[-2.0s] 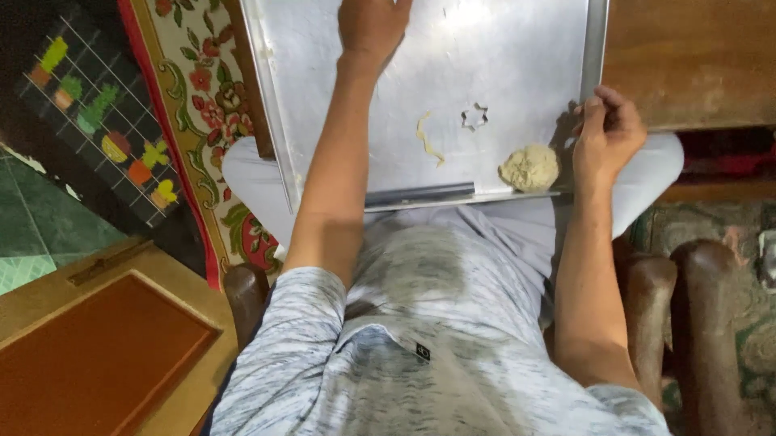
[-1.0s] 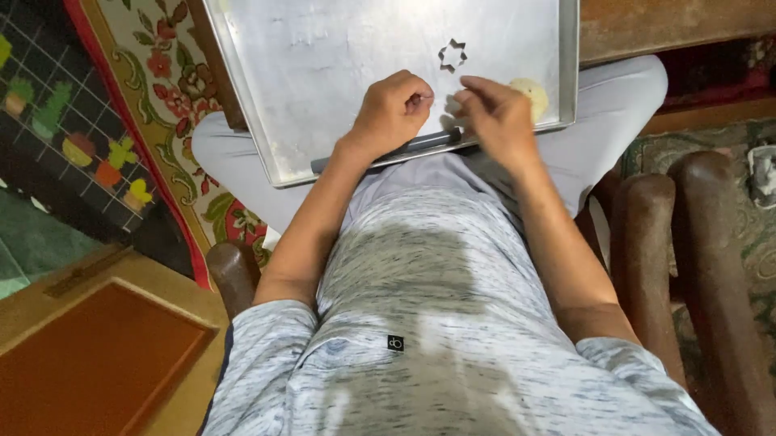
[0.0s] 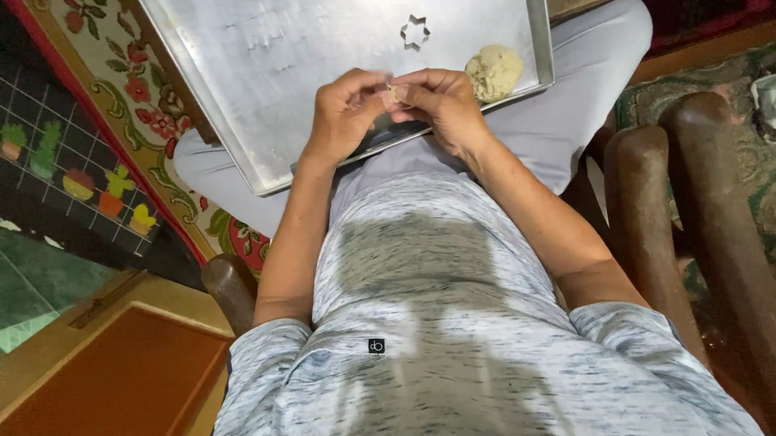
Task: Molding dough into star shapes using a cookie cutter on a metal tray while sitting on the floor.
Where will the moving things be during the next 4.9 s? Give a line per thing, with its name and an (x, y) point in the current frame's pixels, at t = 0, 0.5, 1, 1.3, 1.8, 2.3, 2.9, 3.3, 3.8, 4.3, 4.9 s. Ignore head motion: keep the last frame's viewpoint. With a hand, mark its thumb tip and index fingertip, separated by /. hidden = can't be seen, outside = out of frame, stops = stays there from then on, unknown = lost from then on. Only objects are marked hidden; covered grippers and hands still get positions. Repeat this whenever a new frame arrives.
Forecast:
small piece of dough: (395, 92) (391, 83) (393, 87) (411, 82) (533, 44) (508, 57) (500, 60) (503, 54) (476, 64) (503, 57) (492, 62)
left hand: (390, 98)/(387, 80) (386, 89)/(385, 89) (384, 93)/(391, 85) (400, 90)/(416, 79) (479, 91)/(487, 74) (478, 90)/(478, 80) (469, 86)/(476, 83) (458, 63)/(465, 54) (468, 71)/(474, 60) (467, 78)/(475, 67) (479, 94)/(469, 86)
right hand: (401, 91)/(394, 84) (399, 83)/(386, 83) (402, 85)/(390, 85) (413, 91)/(407, 80) (537, 50)/(538, 40) (513, 61)/(515, 52) (502, 68)/(506, 55) (506, 63)/(508, 51) (492, 70)/(494, 40) (518, 52)/(514, 46) (505, 55)/(502, 50)

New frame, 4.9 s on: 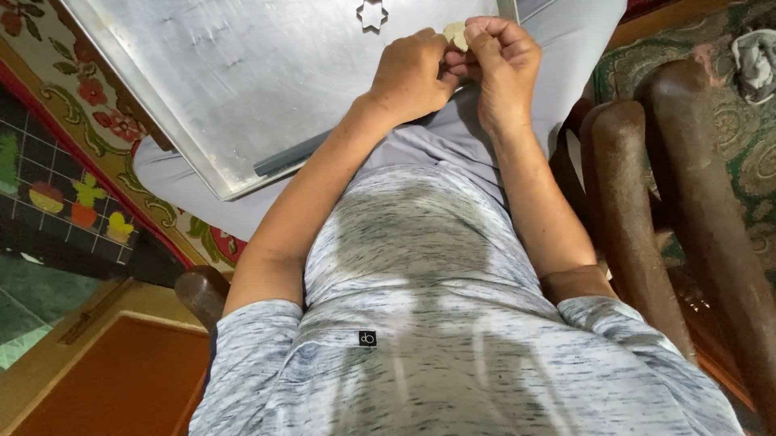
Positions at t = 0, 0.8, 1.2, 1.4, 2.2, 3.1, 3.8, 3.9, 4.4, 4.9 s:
small piece of dough: (462, 39) (440, 51) (406, 66) (400, 67) (388, 79) (382, 80) (378, 85) (371, 84) (368, 90) (363, 84)
left hand: (450, 75)/(439, 66) (425, 74)/(426, 69) (405, 78)/(399, 53) (394, 74)/(405, 51) (384, 88)/(395, 72) (382, 91)/(385, 75) (373, 89)/(377, 89) (371, 91)/(370, 96) (350, 88)/(382, 85) (360, 89)/(383, 95)
right hand: (475, 33)/(471, 26) (457, 45)/(450, 39) (424, 65)/(416, 55) (413, 61)/(412, 57) (399, 85)/(396, 77) (390, 93)/(391, 87) (377, 93)/(373, 87) (367, 99)/(368, 84) (379, 98)/(378, 87) (368, 94)/(356, 79)

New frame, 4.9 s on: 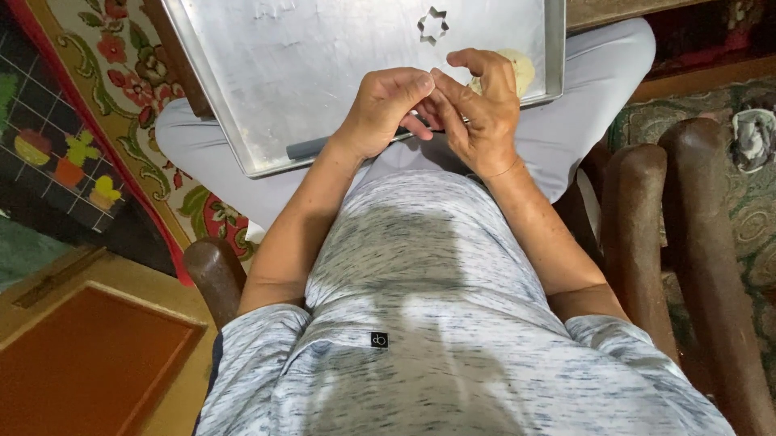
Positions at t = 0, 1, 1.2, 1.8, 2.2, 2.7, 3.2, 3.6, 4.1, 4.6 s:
small piece of dough: (430, 80) (541, 34) (534, 39) (536, 44) (531, 42) (491, 60) (435, 93) (421, 115) (395, 108) (368, 107)
left hand: (428, 84)/(442, 95) (465, 94)/(472, 78) (486, 97)/(481, 82) (493, 89)/(486, 85) (489, 86)/(486, 92) (470, 99)/(472, 91) (420, 101)/(410, 112) (415, 118)/(406, 98) (385, 116)/(389, 117) (363, 119)/(370, 97)
right hand: (433, 90)/(428, 73) (542, 40)/(544, 39) (536, 47)/(535, 37) (544, 49)/(540, 44) (536, 45)/(532, 46) (492, 73)/(490, 54) (441, 102)/(441, 95) (426, 107)/(417, 107) (399, 108)/(396, 98) (384, 107)/(372, 94)

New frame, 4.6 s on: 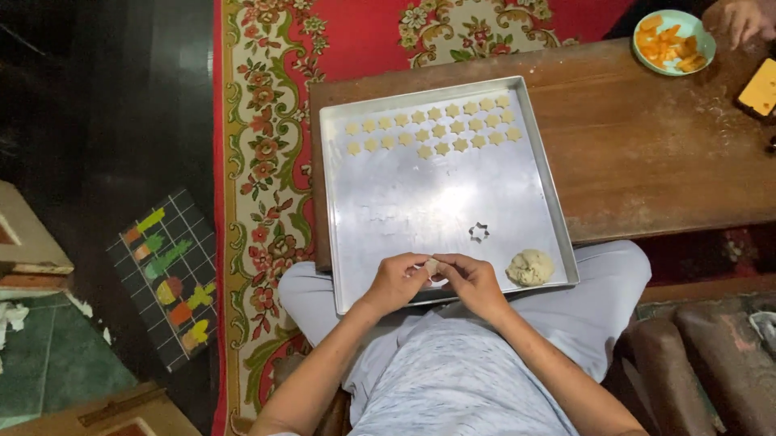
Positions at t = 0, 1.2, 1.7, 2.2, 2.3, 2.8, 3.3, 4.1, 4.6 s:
small piece of dough: (432, 265) (404, 252) (403, 257) (405, 258) (404, 260) (409, 260) (410, 257) (446, 249) (444, 252)
left hand: (428, 272)/(433, 260) (403, 259)/(413, 253) (401, 260)/(412, 254) (403, 263)/(414, 255) (404, 263)/(414, 255) (406, 263)/(417, 256) (406, 261)/(418, 254) (442, 253)/(444, 246) (439, 253)/(437, 247)
right hand: (443, 265)/(435, 258) (450, 301)/(450, 305) (441, 331)/(437, 329) (433, 329)/(433, 330) (432, 326)/(434, 326) (438, 327)/(438, 326) (438, 312)/(434, 314) (456, 256)/(457, 242) (460, 260)/(456, 239)

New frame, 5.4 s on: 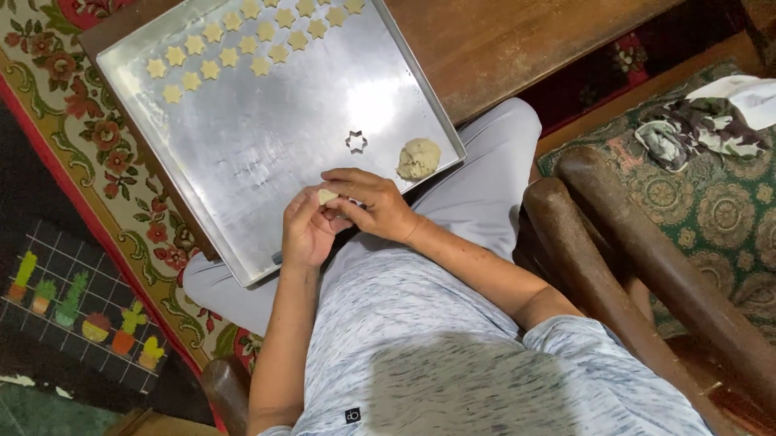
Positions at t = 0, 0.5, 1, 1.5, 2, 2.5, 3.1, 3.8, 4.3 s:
small piece of dough: (326, 196) (327, 202) (330, 199) (335, 180) (326, 187) (331, 183) (333, 179) (332, 183) (322, 188)
left hand: (311, 193)/(327, 192) (325, 200)/(338, 196) (323, 198)/(340, 190) (318, 180)/(336, 169) (325, 191)/(328, 178) (329, 187)/(330, 174) (327, 183)/(329, 172) (325, 186)/(327, 170) (324, 190)/(332, 175)
right hand: (334, 202)/(325, 186) (330, 209)/(321, 190) (335, 202)/(326, 191) (341, 185)/(332, 171) (333, 197)/(324, 168) (332, 189)/(324, 174) (334, 186)/(326, 169) (332, 191)/(323, 172) (330, 207)/(315, 181)

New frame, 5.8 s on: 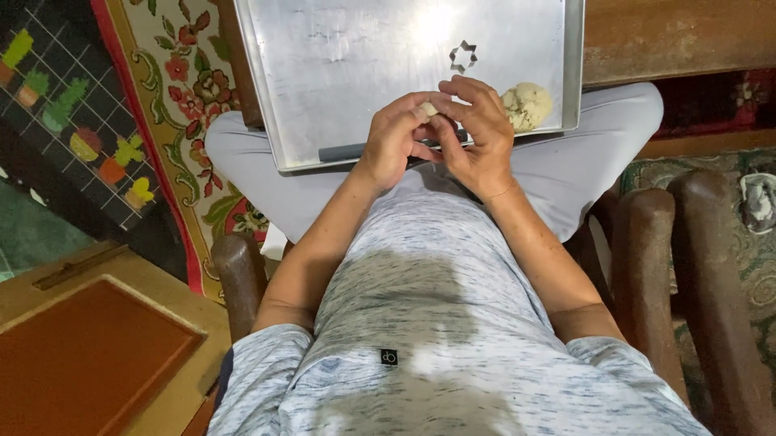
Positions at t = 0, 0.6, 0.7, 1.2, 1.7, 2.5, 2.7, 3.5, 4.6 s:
left hand: (423, 113)/(445, 98) (426, 105)/(444, 79) (428, 107)/(440, 81) (430, 113)/(431, 99) (419, 111)/(438, 100) (428, 122)/(426, 113) (428, 114)/(428, 108) (428, 115)/(428, 112) (429, 119)/(426, 114)

